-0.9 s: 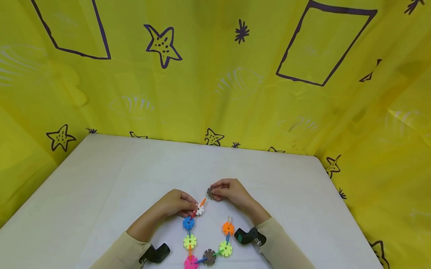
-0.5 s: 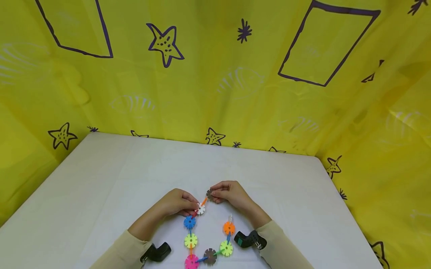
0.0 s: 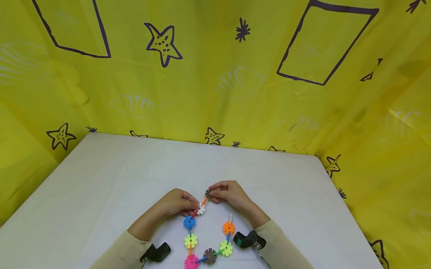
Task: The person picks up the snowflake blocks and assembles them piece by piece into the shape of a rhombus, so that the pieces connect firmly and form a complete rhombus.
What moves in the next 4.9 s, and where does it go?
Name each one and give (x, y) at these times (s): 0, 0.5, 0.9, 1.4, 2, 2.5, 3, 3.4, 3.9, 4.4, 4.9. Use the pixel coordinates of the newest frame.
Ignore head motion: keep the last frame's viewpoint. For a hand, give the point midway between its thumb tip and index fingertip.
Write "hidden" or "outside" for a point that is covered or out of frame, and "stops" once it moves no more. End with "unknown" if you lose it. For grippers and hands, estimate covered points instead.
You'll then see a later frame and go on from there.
right hand: (213, 192) (212, 193) (211, 193) (212, 192) (210, 193) (210, 194) (212, 194) (227, 199) (237, 224) (236, 230) (233, 224)

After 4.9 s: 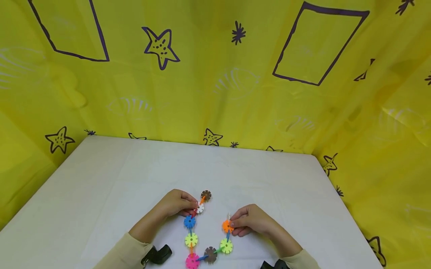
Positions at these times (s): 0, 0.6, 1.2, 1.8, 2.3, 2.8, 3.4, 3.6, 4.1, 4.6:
multicolored snowflake block chain: (191, 240) (200, 228) (199, 220) (201, 222) stops
brown snowflake block: (205, 195) (199, 186) (197, 180) (204, 183) (209, 183) stops
left hand: (202, 207) (199, 196) (197, 180) (205, 182) (210, 182) stops
right hand: (233, 224) (230, 200) (225, 190) (222, 193) stops

